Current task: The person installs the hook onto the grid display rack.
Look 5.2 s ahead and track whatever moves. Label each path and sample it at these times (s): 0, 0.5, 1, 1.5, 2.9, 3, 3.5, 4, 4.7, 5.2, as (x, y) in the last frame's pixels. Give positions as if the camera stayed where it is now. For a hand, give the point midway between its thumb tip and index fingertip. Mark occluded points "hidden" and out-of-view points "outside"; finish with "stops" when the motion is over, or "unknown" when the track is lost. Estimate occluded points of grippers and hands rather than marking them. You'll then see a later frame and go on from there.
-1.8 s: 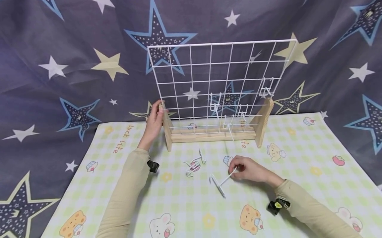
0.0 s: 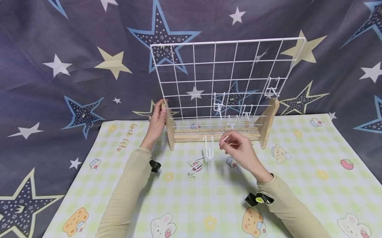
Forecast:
long white wire hook: (211, 148) (207, 145) (200, 144) (202, 133) (202, 128) stops
right hand: (216, 142) (210, 140) (205, 140) (204, 133) (198, 138) (199, 139) (201, 145) (207, 148) (201, 158) (205, 157)

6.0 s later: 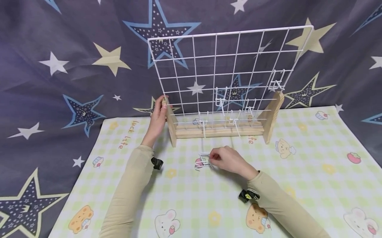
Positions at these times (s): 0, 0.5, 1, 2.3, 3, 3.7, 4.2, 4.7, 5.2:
short white wire hook: (205, 157) (205, 155) (204, 153) (207, 154) (207, 156) (205, 145) (198, 131) (192, 120) (191, 107)
right hand: (205, 159) (205, 156) (204, 155) (207, 155) (207, 154) (206, 143) (198, 134) (191, 122) (189, 111)

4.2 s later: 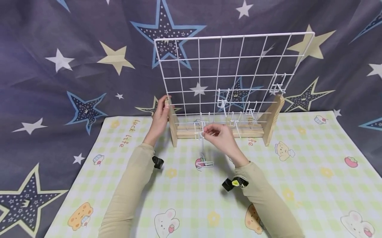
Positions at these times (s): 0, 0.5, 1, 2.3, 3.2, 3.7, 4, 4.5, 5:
short white wire hook: (199, 131) (194, 120) (193, 108) stops
left hand: (164, 100) (165, 100) (164, 100) (163, 126) (188, 149) (201, 154) (205, 158) (203, 161) (203, 163)
right hand: (199, 134) (193, 122) (192, 111) (212, 136) (238, 148) (263, 135) (273, 119) (274, 101) (274, 100)

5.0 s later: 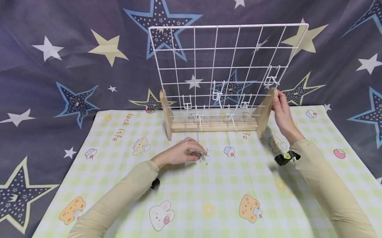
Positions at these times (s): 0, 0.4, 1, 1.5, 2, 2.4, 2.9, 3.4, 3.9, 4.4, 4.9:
short white wire hook: (203, 157) (205, 155) (201, 160) (194, 163) (193, 162) (192, 161) (189, 155) (185, 137) (184, 121) (183, 108) (173, 91)
left hand: (198, 156) (201, 147) (200, 154) (191, 158) (188, 159) (186, 158) (183, 151) (177, 136) (175, 120) (174, 106) (165, 90)

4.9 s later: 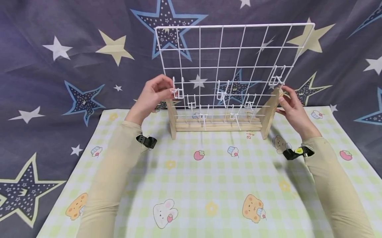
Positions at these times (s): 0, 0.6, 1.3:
short white wire hook: (178, 90) (173, 76) (174, 80)
left hand: (170, 89) (165, 75) (167, 79)

